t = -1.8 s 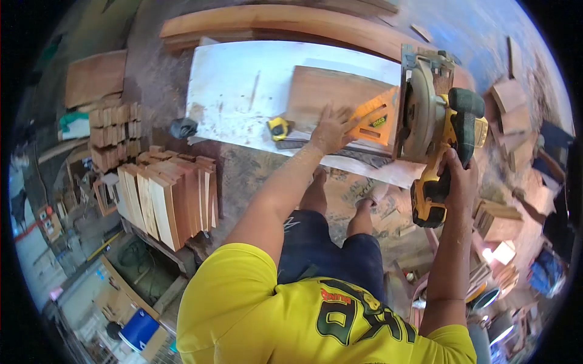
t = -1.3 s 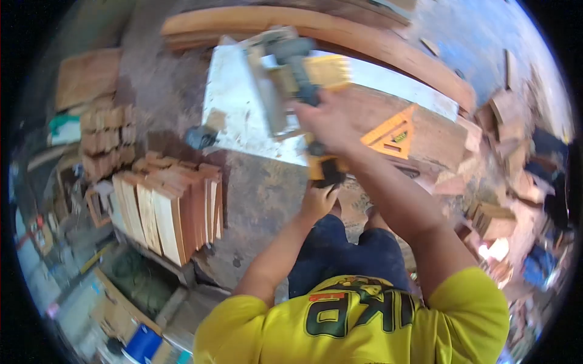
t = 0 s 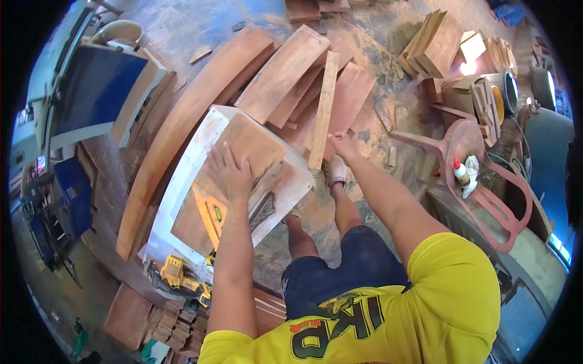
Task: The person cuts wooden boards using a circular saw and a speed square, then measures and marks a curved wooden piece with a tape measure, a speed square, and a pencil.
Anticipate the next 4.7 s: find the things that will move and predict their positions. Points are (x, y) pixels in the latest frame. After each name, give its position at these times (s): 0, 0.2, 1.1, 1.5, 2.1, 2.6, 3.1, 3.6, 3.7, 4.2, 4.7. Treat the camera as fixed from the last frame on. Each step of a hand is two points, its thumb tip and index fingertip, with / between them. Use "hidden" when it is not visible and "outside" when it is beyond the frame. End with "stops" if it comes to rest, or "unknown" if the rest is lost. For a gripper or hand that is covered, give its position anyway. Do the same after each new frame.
yellow tape measure: (214, 261) (214, 261) (214, 261) (214, 261) (215, 258) (232, 249) (218, 171) (247, 98) (247, 99) (209, 251) (189, 251)
left hand: (242, 159)/(224, 144) (245, 156)/(227, 141) (244, 159)/(224, 145) (236, 186)/(216, 170) (216, 262)/(203, 259) (218, 270)/(207, 256) (170, 235)/(173, 234) (168, 229)/(170, 229) (168, 229)/(170, 229) (188, 255)/(193, 246) (184, 251)/(177, 250)
right hand: (327, 136)/(334, 135) (314, 115)/(336, 110) (356, 129)/(362, 123) (255, 173)/(252, 146) (245, 196)/(231, 167) (223, 258)/(227, 249) (221, 184)/(207, 175) (254, 98)/(241, 92) (250, 101)/(237, 96) (202, 268)/(199, 255) (238, 143)/(246, 114)

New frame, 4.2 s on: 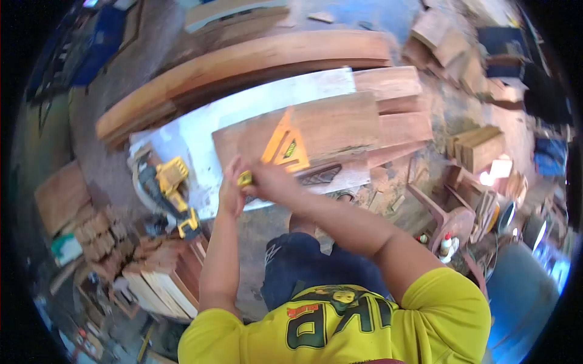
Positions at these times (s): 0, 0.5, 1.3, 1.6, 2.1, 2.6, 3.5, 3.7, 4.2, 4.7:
orange speed square: (286, 147) (286, 147) (312, 138) (353, 132) (323, 140) (319, 137) (320, 134) (309, 134) (240, 168) (239, 175)
short wooden board: (299, 133) (296, 134) (315, 118) (364, 112) (426, 77) (429, 61) (404, 8) stops
yellow tape measure: (245, 179) (208, 167) (202, 175) stops
left hand: (231, 169)/(241, 163) (217, 161)/(206, 156) (307, 137)/(297, 121) (353, 131)/(346, 116) (334, 127)/(300, 114) (333, 137)/(298, 114) (333, 135)/(296, 115) (316, 135)/(286, 115) (254, 203)/(231, 185) (265, 284)/(256, 272)
right hand: (249, 192)/(252, 176) (363, 110)/(386, 99) (413, 120)/(407, 119) (475, 144)/(467, 139) (490, 115)/(489, 120) (478, 67)/(487, 71) (414, 212)/(420, 207) (445, 215)/(452, 211) (410, 275)/(415, 266) (418, 287)/(419, 284)

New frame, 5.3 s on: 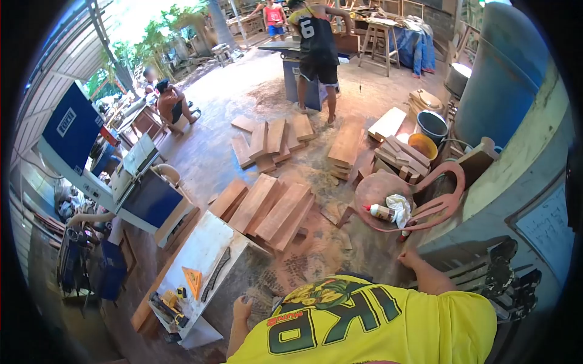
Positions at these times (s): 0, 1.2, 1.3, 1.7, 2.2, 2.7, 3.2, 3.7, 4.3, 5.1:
left hand: (251, 300)/(244, 296) (240, 331)/(235, 330) (232, 328)/(227, 327) (214, 321)/(210, 314) (239, 328)/(236, 326) (229, 349)/(230, 351) outside (192, 323)/(191, 324) (217, 266)/(214, 265) (214, 210)/(209, 209)
right hand: (398, 259)/(399, 258) (355, 253)/(358, 252) (347, 257)/(351, 256) (326, 265)/(329, 263) (311, 269)/(315, 268) (265, 252)/(268, 252) (234, 254)/(237, 252) (302, 263)/(312, 263) (313, 243)/(319, 244) (271, 196)/(274, 198)

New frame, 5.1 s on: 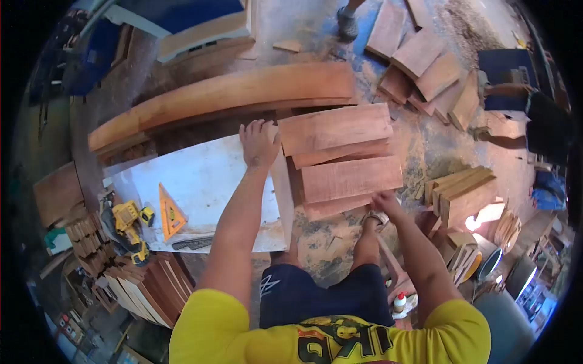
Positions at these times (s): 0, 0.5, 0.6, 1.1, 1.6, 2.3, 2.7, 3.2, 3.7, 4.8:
long wooden plank: (223, 91) (223, 91) (223, 91) (233, 94) (232, 93) (207, 87) (125, 187) (121, 226) (150, 208) (162, 207)
left hand: (277, 134)/(270, 122) (275, 135)/(268, 128) (275, 135)/(268, 128) (275, 138)/(267, 131) (275, 139)/(267, 132) (264, 144)/(257, 136) (128, 221)/(136, 202) (123, 247)/(128, 229) (154, 237)/(159, 225) (191, 286)/(196, 283)
right hand: (373, 196)/(372, 198) (343, 73)/(353, 72) (344, 68)/(353, 70) (340, 62)/(342, 62) (345, 62)/(342, 63) (363, 15)/(363, 25) (374, 171)/(381, 153) (321, 294)/(334, 242) (347, 219)/(345, 215) (330, 261)/(327, 243)

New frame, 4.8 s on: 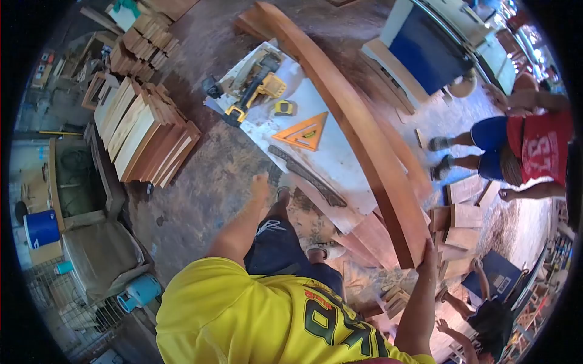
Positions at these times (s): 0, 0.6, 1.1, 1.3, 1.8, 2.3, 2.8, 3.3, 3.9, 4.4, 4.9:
yellow and black circular saw: (255, 86) (258, 77) (250, 87) (250, 87) (250, 87) (250, 87) (250, 87) (248, 99) (239, 103) (233, 113) (233, 113)
long wooden plank: (355, 123) (351, 106) (352, 110) (352, 107) (340, 106) (338, 113) (344, 106) (335, 101) (331, 101) (318, 70) (309, 69)
white box workbench: (308, 135) (308, 135) (308, 135) (300, 136) (291, 138) (287, 142) (286, 147) (290, 150) stops
left hand: (270, 174)/(269, 177) (256, 92)/(249, 84) (252, 143)/(249, 145) (251, 126)/(262, 126) (250, 129)/(260, 132) (243, 129)/(253, 135) (243, 136)/(252, 145) (248, 101)/(241, 91) (250, 99)/(243, 87) (306, 55)/(307, 63) (300, 64)/(301, 71)
right hand: (430, 238)/(422, 234) (424, 241)/(421, 245) (426, 242)/(423, 247) (426, 239)/(423, 246) (408, 229)/(410, 241) (402, 220)/(397, 233) (405, 189)/(397, 195) (392, 191)/(386, 198) (388, 189)/(388, 195) (382, 178)/(385, 186) (385, 236)/(383, 248)

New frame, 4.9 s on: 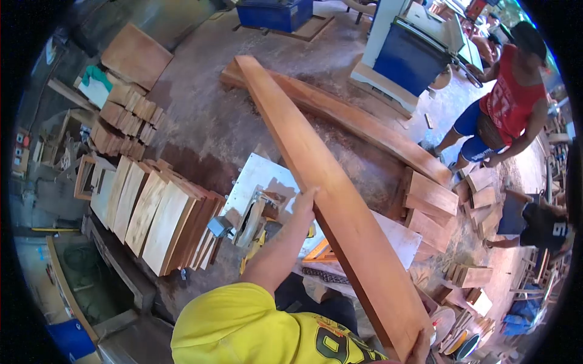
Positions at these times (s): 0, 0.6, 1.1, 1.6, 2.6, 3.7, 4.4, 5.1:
yellow and black circular saw: (257, 223) (257, 223) (257, 223) (257, 223) (257, 223) (257, 223) (257, 242) (266, 245)
long wooden plank: (330, 191) (353, 238) (378, 243) (406, 226) (350, 231) (354, 210) (337, 207) (328, 200)
left hand: (318, 186)/(317, 185) (347, 254)/(345, 249) (368, 247)/(365, 243) (374, 221)/(375, 215) (301, 213)/(312, 205) (292, 270)/(284, 264) (275, 258)/(254, 245) (318, 235)/(304, 222)
right hand: (423, 331)/(422, 327) (438, 355)/(437, 350) (468, 320)/(466, 320) (521, 296)/(521, 290) (527, 327)/(532, 318) (491, 267)/(490, 264) (455, 260)/(460, 260) (458, 246)/(458, 253)

